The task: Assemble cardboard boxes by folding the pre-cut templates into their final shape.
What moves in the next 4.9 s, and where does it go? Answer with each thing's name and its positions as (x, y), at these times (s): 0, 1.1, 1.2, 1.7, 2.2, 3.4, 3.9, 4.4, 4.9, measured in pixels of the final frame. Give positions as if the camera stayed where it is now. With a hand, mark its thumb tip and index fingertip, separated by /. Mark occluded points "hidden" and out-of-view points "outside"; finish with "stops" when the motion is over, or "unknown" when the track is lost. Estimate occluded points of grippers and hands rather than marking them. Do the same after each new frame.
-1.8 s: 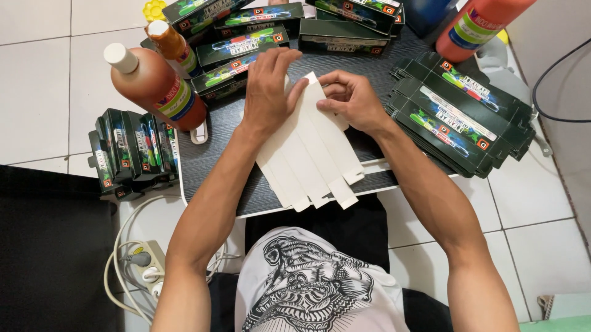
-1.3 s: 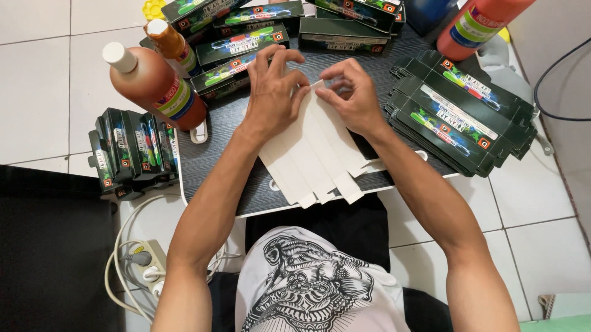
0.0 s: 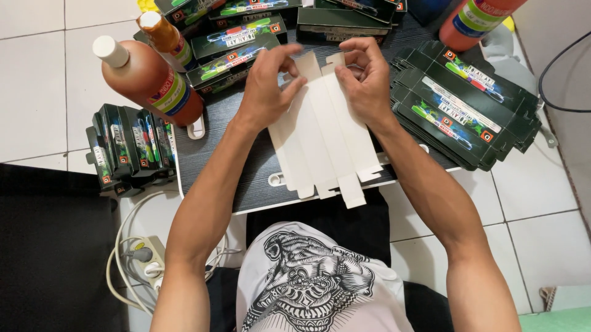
left hand: (305, 80)/(302, 51) (312, 84)/(307, 85) (315, 82)/(310, 79) (302, 69)/(290, 33) (306, 77)/(302, 77) (311, 80)/(304, 71) (304, 84)/(297, 88) (299, 84)/(295, 90) (301, 87)/(300, 94)
right hand: (335, 65)/(342, 49) (318, 82)/(330, 61) (322, 77)/(336, 57) (319, 83)/(331, 44) (319, 79)/(333, 49) (324, 72)/(335, 63) (316, 81)/(337, 41) (314, 84)/(331, 36) (311, 91)/(325, 41)

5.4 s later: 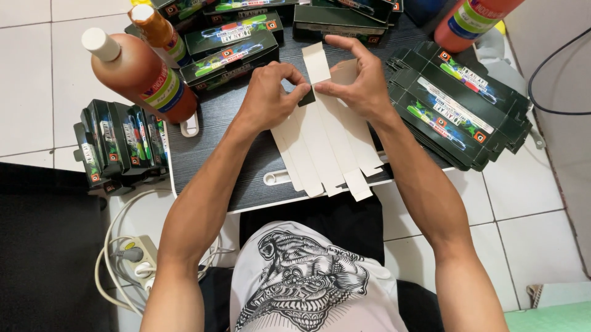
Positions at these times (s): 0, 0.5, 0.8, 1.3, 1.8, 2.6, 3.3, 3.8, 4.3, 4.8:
dark green printed cardboard box template with white inside: (323, 131) (326, 125) (326, 125) (325, 130) (324, 124) (325, 116) (325, 116) (324, 116) (320, 116) (317, 100)
left hand: (307, 86)/(302, 91) (304, 72)/(301, 66) (309, 84)/(304, 80) (309, 85)/(304, 86) (303, 81)/(294, 85) (292, 65)/(284, 75) (296, 62)/(292, 66) (302, 64)/(289, 59) (305, 78)/(283, 45) (291, 81)/(301, 55)
right hand: (312, 88)/(328, 40) (319, 82)/(337, 38) (319, 81)/(338, 35) (314, 87)/(330, 39) (320, 79)/(338, 35) (334, 64)/(354, 28) (334, 64)/(354, 30) (333, 64)/(348, 43) (339, 59)/(346, 56) (333, 63)/(342, 36)

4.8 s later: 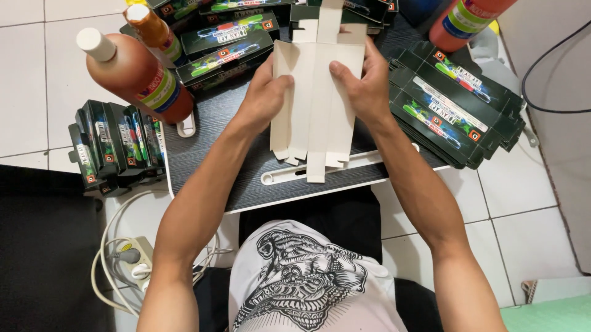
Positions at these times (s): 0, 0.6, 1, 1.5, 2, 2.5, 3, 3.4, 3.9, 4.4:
dark green printed cardboard box template with white inside: (315, 100) (318, 102) (314, 89) (329, 93) (326, 91) (339, 89) (334, 91) (327, 80) (317, 79) (310, 78)
left hand: (289, 80)/(298, 55) (315, 44)/(303, 34) (299, 50)/(302, 22) (262, 23)/(311, 18) (336, 80)/(322, 24) (330, 103)/(326, 63) (333, 104)/(331, 90) (334, 109)/(334, 105) (325, 103)/(327, 100) (313, 102)/(329, 105)
right hand: (331, 62)/(339, 35) (335, 36)/outside (331, 36)/(328, 20) (329, 38)/(341, 37) (347, 48)/(338, 23) (359, 54)/(351, 56) (350, 77)/(351, 80) (365, 110)/(353, 104) (340, 94)/(343, 76) (333, 96)/(337, 78)

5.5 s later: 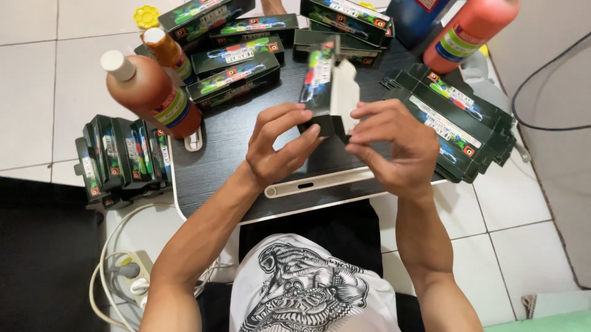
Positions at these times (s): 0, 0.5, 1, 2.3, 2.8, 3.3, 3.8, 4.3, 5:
dark green printed cardboard box template with white inside: (328, 90) (328, 74) (326, 61) (320, 69) (289, 73) (314, 102) (324, 112) (317, 117) (318, 115)
left hand: (321, 132)/(320, 129) (321, 126)/(320, 127) (323, 125)/(324, 132) (325, 115)/(319, 101) (314, 109)/(289, 96) (311, 134)/(302, 80) (333, 153)/(322, 87) (321, 139)/(313, 136) (314, 131)/(307, 132)
right hand: (341, 145)/(351, 138) (327, 150)/(332, 139) (328, 121)/(330, 120) (325, 126)/(327, 140) (339, 118)/(332, 107) (331, 116)/(328, 108) (341, 118)/(343, 111) (332, 135)/(333, 138) (335, 136)/(336, 140)

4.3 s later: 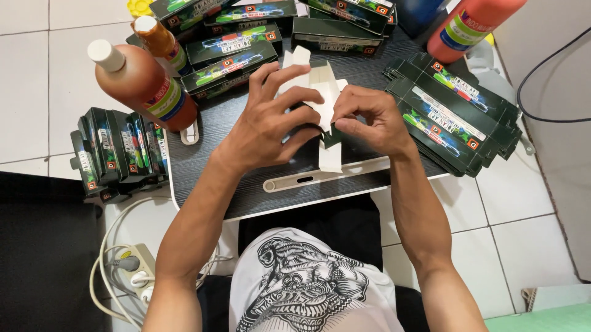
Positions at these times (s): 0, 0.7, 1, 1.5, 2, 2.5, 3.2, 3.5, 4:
dark green printed cardboard box template with white inside: (319, 103) (320, 102) (316, 97) (314, 90) (312, 87) (332, 83) (328, 88) (327, 93) (329, 96)
left hand: (323, 127)/(314, 124) (315, 118)/(309, 119) (320, 122)/(312, 123) (322, 119)/(320, 117) (323, 119)/(327, 101) (280, 93)/(289, 91) (312, 106)/(310, 95) (321, 114)/(310, 100) (324, 114)/(312, 104)
right hand: (334, 123)/(336, 126) (337, 124)/(338, 128) (326, 124)/(327, 128) (325, 112)/(322, 117) (322, 115)/(321, 120) (345, 67)/(341, 87) (344, 45)/(350, 31) (329, 44)/(332, 43) (314, 53)/(316, 50)

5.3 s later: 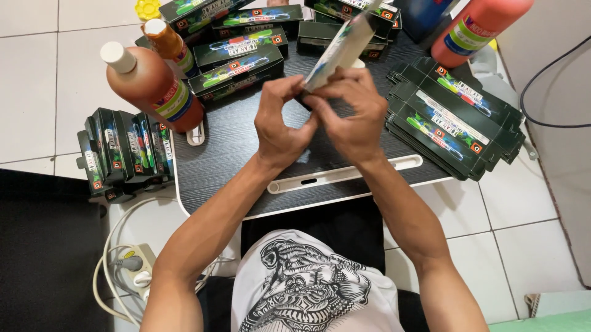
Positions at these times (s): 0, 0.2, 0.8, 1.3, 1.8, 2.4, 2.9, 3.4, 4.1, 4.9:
dark green printed cardboard box template with white inside: (334, 63) (333, 59) (321, 83) (319, 88) (318, 84) (320, 86) (320, 85) (319, 90) (320, 91) (313, 94)
left hand: (315, 98)/(298, 76) (304, 94)/(288, 66) (274, 104)/(274, 85) (272, 92)/(265, 97) (270, 89)/(265, 91) (278, 85)/(265, 71) (281, 78)/(274, 75) (289, 88)/(279, 73) (284, 93)/(285, 81) (285, 113)/(279, 89)
right hand: (305, 93)/(313, 93) (396, 47)/(400, 45) (366, 88)/(377, 62) (362, 92)/(369, 70) (363, 88)/(368, 79) (356, 80)/(371, 67) (360, 69)/(364, 73) (362, 87)/(355, 73) (356, 86)/(353, 76) (364, 71)/(363, 67)

